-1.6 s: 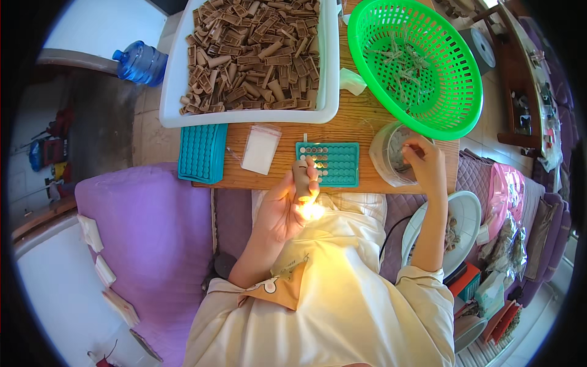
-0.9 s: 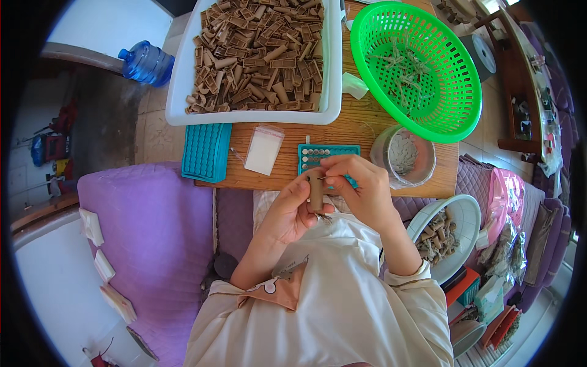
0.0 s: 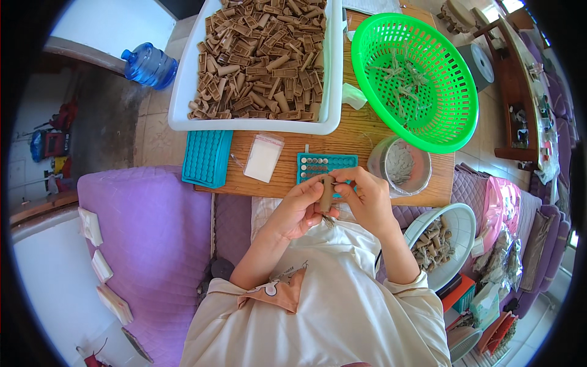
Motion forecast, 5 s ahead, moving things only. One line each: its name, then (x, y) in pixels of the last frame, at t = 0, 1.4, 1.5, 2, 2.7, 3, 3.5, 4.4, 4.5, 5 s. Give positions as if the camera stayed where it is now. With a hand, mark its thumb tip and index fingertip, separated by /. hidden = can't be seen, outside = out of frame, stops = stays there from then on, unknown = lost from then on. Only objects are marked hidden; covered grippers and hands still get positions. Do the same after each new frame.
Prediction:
brown cork-shaped LED light: (327, 195) (443, 226) (456, 234) hidden hidden hidden hidden hidden hidden hidden
brown plastic casing half: hidden hidden hidden hidden (275, 60) (273, 61) (345, 156) (317, 185) (315, 183) (322, 192)
LED wire string with switch module: hidden hidden hidden hidden (408, 88) (449, 93) (375, 148) (351, 191) (343, 196) (327, 198)
left hand: (315, 180)/(334, 177) (374, 172)/(376, 157) (340, 120)/(339, 105) (282, 73)/(283, 69) (275, 67)/(275, 53) (281, 69)/(284, 56) (376, 161)/(374, 131) (316, 184)/(332, 161) (300, 179)/(326, 161) (321, 211)/(321, 175)
right hand: (339, 185)/(340, 177) (444, 238)/(445, 224) (457, 242)/(460, 231) (449, 169)/(454, 153) (410, 96)/(410, 93) (460, 93)/(461, 87) (387, 146)/(375, 149) (350, 201)/(355, 189) (345, 202)/(352, 194) (332, 204)/(339, 203)

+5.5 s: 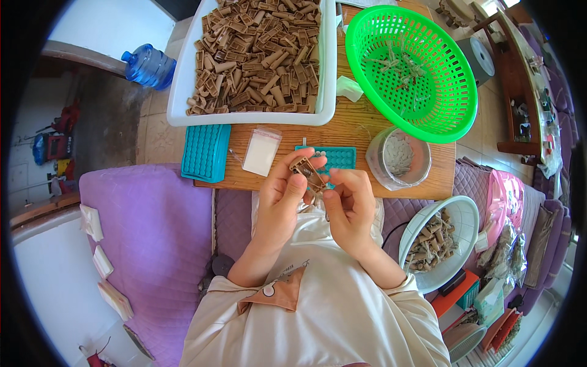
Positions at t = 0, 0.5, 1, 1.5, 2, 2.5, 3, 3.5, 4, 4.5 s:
brown plastic casing half: (308, 173) (308, 176) (308, 189) (298, 223) (290, 206) (297, 204) (303, 205) (296, 212) (299, 208) (301, 208)
LED wire string with switch module: (315, 184) (313, 184) (310, 193) (300, 223) (290, 206) (297, 203) (298, 204) (298, 204) (299, 204) hidden
silver button battery: hidden hidden hidden hidden hidden (321, 156) (303, 196) (297, 205) (299, 201) hidden
silver button battery: hidden hidden hidden hidden hidden hidden hidden (321, 162) (319, 177) (302, 203)
left hand: (301, 178)/(309, 153) (292, 170)/(310, 159) (298, 192)/(312, 174) (301, 230)/(297, 203) (286, 207)/(290, 185) (294, 204)/(299, 183) (303, 202)/(306, 186) (295, 207)/(304, 196) (300, 204)/(304, 191) (302, 206)/(307, 192)
right hand: (325, 192)/(329, 175) (325, 196)/(329, 168) (322, 202)/(323, 170) (301, 222)/(296, 199) (329, 155)/(324, 147) (329, 158)/(322, 150) (312, 200)/(314, 197) (327, 164)/(326, 154) (325, 179)/(324, 172) (315, 204)/(311, 200)

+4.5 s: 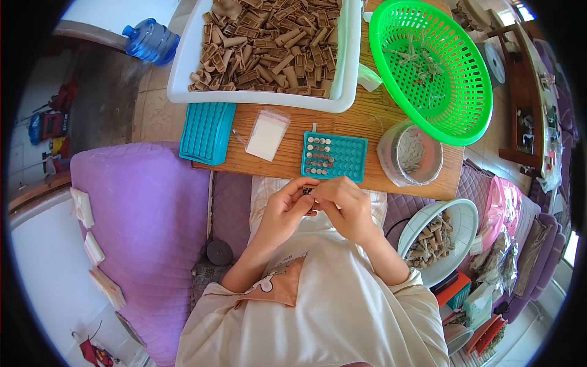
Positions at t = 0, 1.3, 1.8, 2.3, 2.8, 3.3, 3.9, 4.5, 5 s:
brown plastic casing half: (309, 198) (310, 193) (316, 211) (306, 205) (302, 201) (283, 194) (279, 176) (281, 167) (293, 173)
LED wire string with switch module: hidden hidden hidden hidden hidden (285, 191) (279, 176) (279, 166) (266, 164)
brown plastic casing cover half: hidden hidden hidden hidden hidden hidden (311, 26) (298, 162) (299, 173)
silver button battery: hidden hidden hidden hidden hidden (285, 184) (278, 168) (276, 165) hidden
silver button battery: (311, 194) (313, 193) hidden hidden hidden (285, 188) (280, 173) (281, 167) hidden
left hand: (311, 196)/(317, 182) (312, 196)/(318, 182) (316, 217)/(326, 208) (309, 210)/(319, 201) (306, 206)/(317, 198) (286, 189)/(295, 178) (274, 173)/(282, 155) (273, 173)/(267, 147) (302, 184)/(290, 156)
right hand: (324, 195)/(322, 191) (322, 197)/(324, 191) (320, 211)/(311, 186) (310, 210)/(293, 190) (306, 205)/(290, 183) (295, 37)/(290, 32) (316, 39)/(314, 30) (306, 173)/(303, 156) (305, 183)/(309, 169)

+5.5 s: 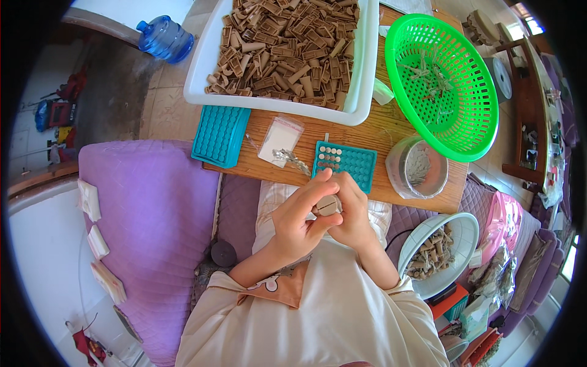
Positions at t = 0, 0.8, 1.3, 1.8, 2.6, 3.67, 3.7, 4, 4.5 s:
brown plastic casing half: (325, 204) (286, 192) (299, 199) (323, 210) (354, 214) (350, 216) stops
LED wire string with switch module: (292, 160) hidden hidden (346, 219) (353, 242) hidden hidden hidden hidden
brown plastic casing cover half: (329, 207) (288, 192) (301, 199) (324, 208) (354, 214) (350, 216) stops
small clear plastic tab: hidden hidden hidden hidden (417, 187) (366, 205) (366, 205) (362, 206) (356, 204)
left hand: (342, 218)/(329, 184) (281, 202)/(300, 179) (286, 207)/(310, 180) (306, 214)/(319, 185) (344, 201)/(361, 195) (342, 206)/(361, 201) (342, 207)/(361, 201) (343, 204)/(357, 198) (344, 207)/(353, 203)
right hand: (318, 204)/(320, 187) (369, 198)/(368, 193) (410, 154)/(414, 155) (409, 155)/(413, 154) (421, 186)/(422, 181) (376, 217)/(379, 210) (375, 217)/(379, 211) (369, 216)/(372, 210) (364, 208)/(368, 205)

